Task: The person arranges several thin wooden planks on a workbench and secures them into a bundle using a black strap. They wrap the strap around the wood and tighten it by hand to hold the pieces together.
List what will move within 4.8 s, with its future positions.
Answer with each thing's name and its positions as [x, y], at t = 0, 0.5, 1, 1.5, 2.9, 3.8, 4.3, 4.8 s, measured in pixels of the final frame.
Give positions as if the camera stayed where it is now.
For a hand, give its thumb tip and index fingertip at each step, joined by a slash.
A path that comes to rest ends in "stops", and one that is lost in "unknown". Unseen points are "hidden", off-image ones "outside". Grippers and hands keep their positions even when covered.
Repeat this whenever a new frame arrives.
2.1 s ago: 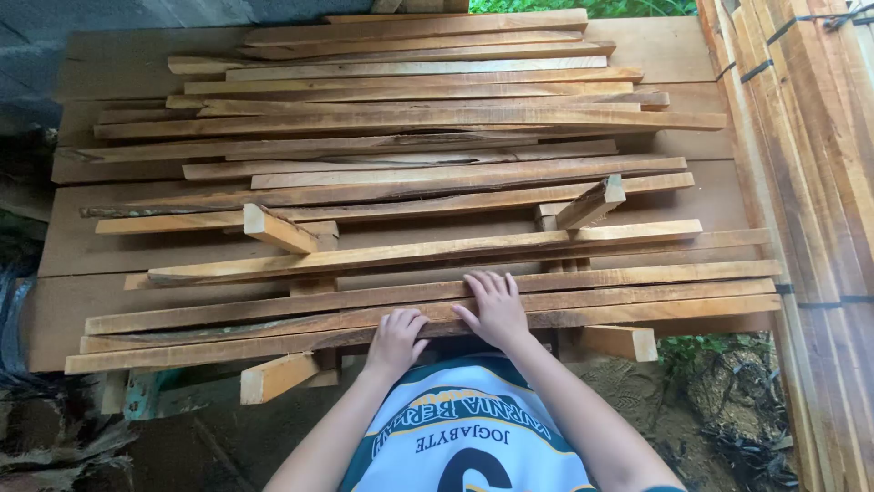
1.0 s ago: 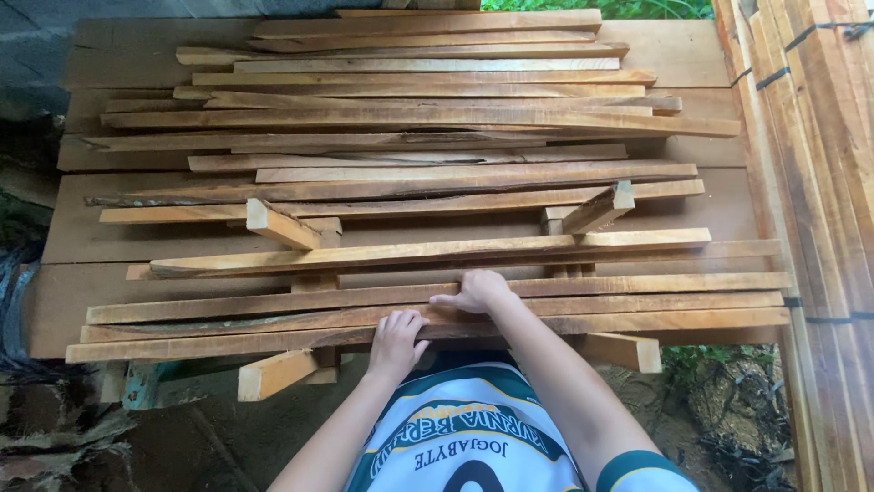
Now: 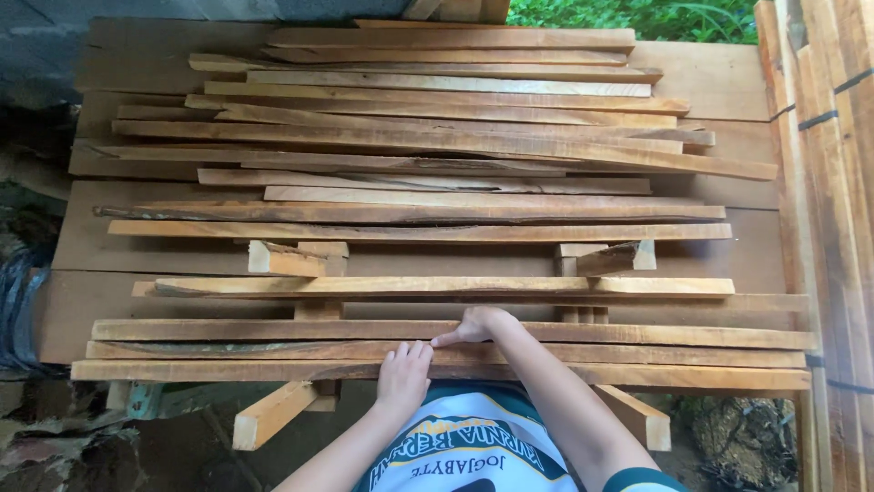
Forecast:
pale yellow tapered plank: [444, 286] [444, 286] [439, 282] [439, 308] [441, 350] stops
left hand: [425, 377]/[427, 351] [425, 375]/[426, 352] [413, 297]/[400, 258] [400, 323]/[403, 303] [414, 367]/[410, 338] [421, 379]/[414, 337] stops
right hand: [432, 347]/[465, 333] [430, 346]/[471, 334] [464, 297]/[470, 263] [485, 327]/[489, 301] [471, 363]/[479, 341] [469, 363]/[476, 336] [465, 307]/[478, 283] [466, 301]/[470, 295]

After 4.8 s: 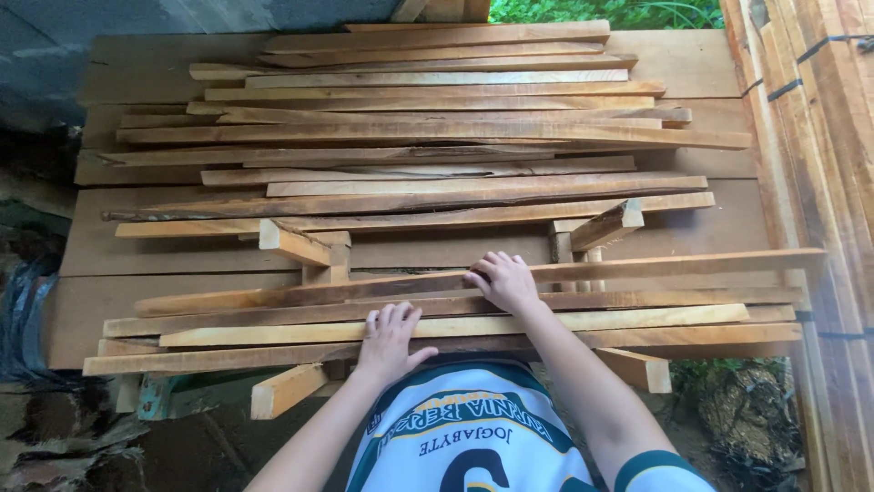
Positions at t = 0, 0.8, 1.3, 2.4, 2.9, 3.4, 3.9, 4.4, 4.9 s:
pale yellow tapered plank: [453, 327] [451, 329] [447, 328] [453, 304] [453, 313] [458, 314] [466, 297] [457, 305] [459, 302]
long orange-brown plank with dark middle: [471, 277] [457, 309] [453, 308] [456, 311] [457, 320] stops
left hand: [433, 354]/[418, 313] [438, 355]/[418, 298] [438, 343]/[422, 299] [422, 327]/[423, 301] [422, 331]/[423, 313] [419, 335]/[420, 313] [448, 344]/[443, 315] [442, 334]/[427, 297] [442, 331]/[428, 297]
right hand: [469, 276]/[472, 271] [463, 332]/[476, 298] [459, 343]/[463, 304] [463, 312]/[472, 300] [482, 324]/[484, 299] [480, 329]/[481, 305] [477, 310]/[479, 288] [468, 313]/[471, 297] [468, 311]/[475, 292]

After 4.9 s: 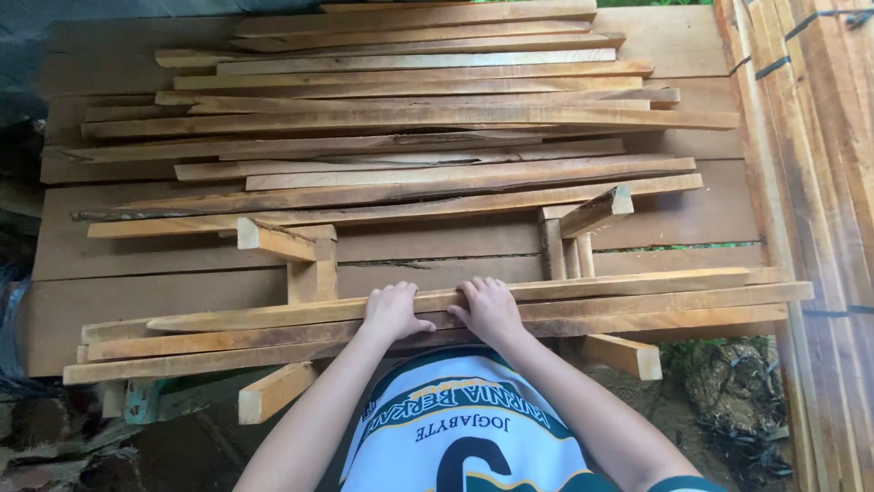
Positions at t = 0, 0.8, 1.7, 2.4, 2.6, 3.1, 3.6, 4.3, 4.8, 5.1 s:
left hand: [429, 330]/[414, 295] [430, 330]/[414, 297] [429, 329]/[413, 295] [429, 329]/[414, 296] [429, 329]/[414, 293] [412, 354]/[413, 293] [405, 348]/[411, 287] [398, 341]/[414, 290] [391, 338]/[408, 290] [387, 343]/[402, 286]
right hand: [454, 309]/[461, 289] [439, 310]/[447, 290] [442, 308]/[446, 292] [435, 307]/[439, 292] [432, 304]/[440, 286] [454, 351]/[444, 289] [474, 349]/[457, 281] [475, 343]/[453, 286] [471, 345]/[446, 288] [462, 347]/[442, 285]

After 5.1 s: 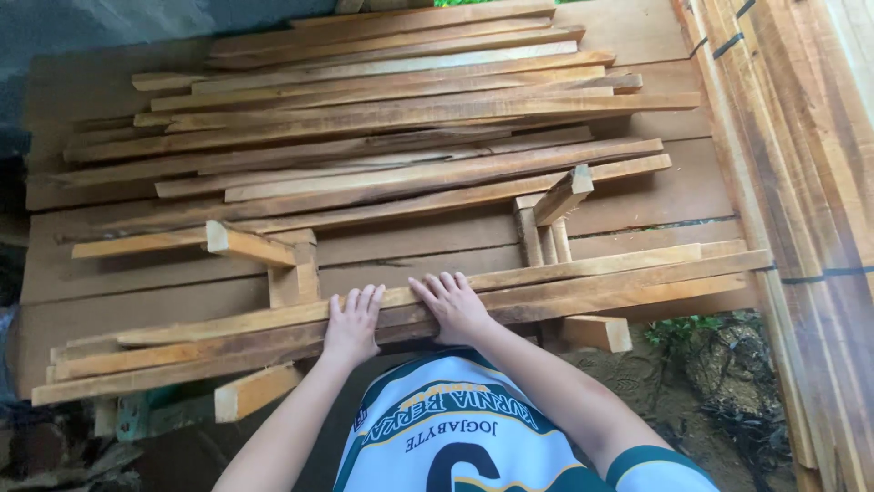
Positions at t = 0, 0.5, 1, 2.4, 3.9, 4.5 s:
pale yellow tapered plank: [414, 294] [419, 293] [417, 288] [457, 287] stops
long orange-brown plank with dark middle: [414, 313] [422, 313] [423, 308] [451, 309] [469, 307] [467, 304]
left hand: [367, 344]/[378, 286] [417, 324]/[389, 285] [574, 272]/[544, 251] [622, 306]/[585, 252] [638, 288]/[591, 252] [643, 286]/[593, 252]
right hand: [438, 341]/[414, 281] [492, 276]/[496, 231] [680, 256]/[713, 239] [691, 258]/[699, 241] [689, 229]/[661, 239] [670, 221]/[628, 243]

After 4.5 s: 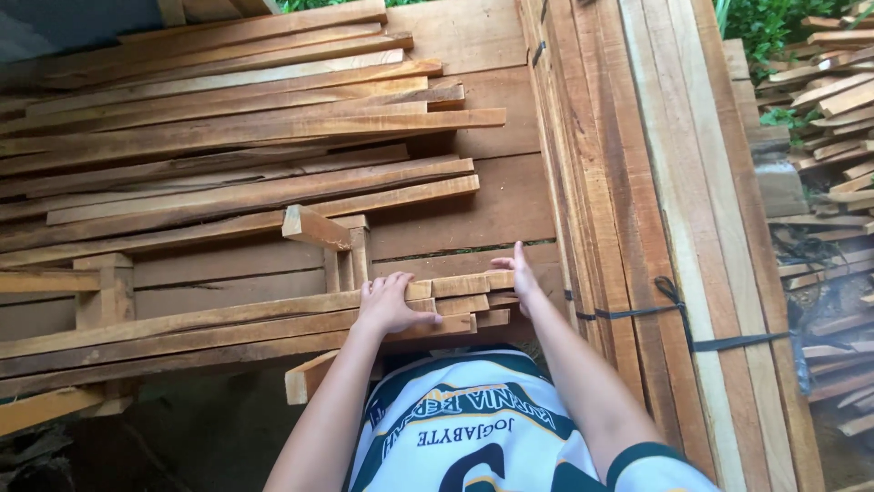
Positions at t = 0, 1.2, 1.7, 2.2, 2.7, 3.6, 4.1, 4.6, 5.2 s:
pale yellow tapered plank: [198, 318] [195, 321] [195, 320] [193, 325] [191, 324] [202, 321] [220, 313] stops
left hand: [441, 319]/[413, 277] [436, 317]/[405, 278] [435, 316]/[404, 278] [433, 318]/[404, 281] [435, 319]/[404, 280] [450, 304]/[435, 278] [469, 292]/[466, 277] [437, 280]/[425, 272] [440, 300]/[430, 275]
right hand: [521, 241]/[490, 261] [493, 318]/[514, 300] [506, 308]/[517, 288] [531, 257]/[506, 268] [499, 258]/[486, 269] [488, 297]/[475, 275] [517, 259]/[506, 251] [486, 309]/[486, 298] [470, 294]/[468, 298]

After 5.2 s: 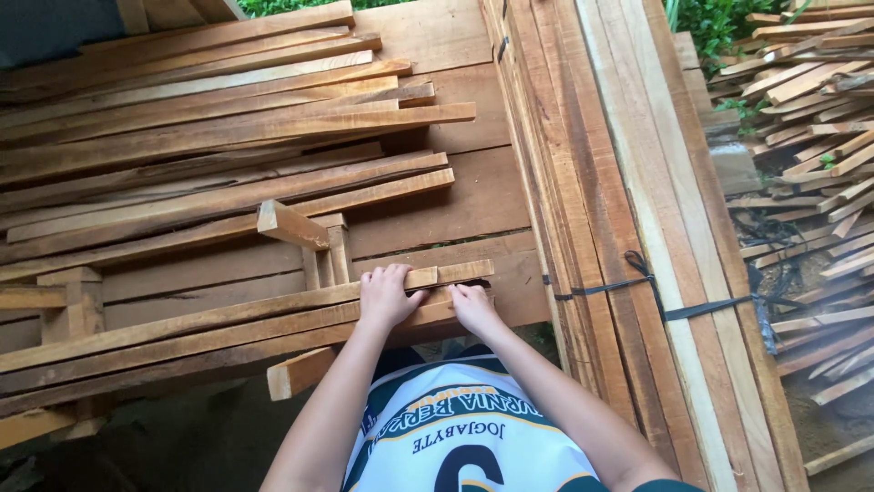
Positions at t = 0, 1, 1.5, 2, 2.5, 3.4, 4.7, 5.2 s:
left hand: [421, 294]/[410, 271] [431, 286]/[408, 277] [431, 281]/[408, 279] [428, 284]/[404, 283] [427, 283]/[406, 282] [423, 277]/[407, 276] stops
right hand: [451, 286]/[450, 292] [461, 295]/[481, 289] [485, 292]/[503, 288] [520, 247]/[504, 253] [491, 243]/[470, 254] [457, 310]/[464, 306] [511, 240]/[488, 248] [487, 249]/[464, 258]

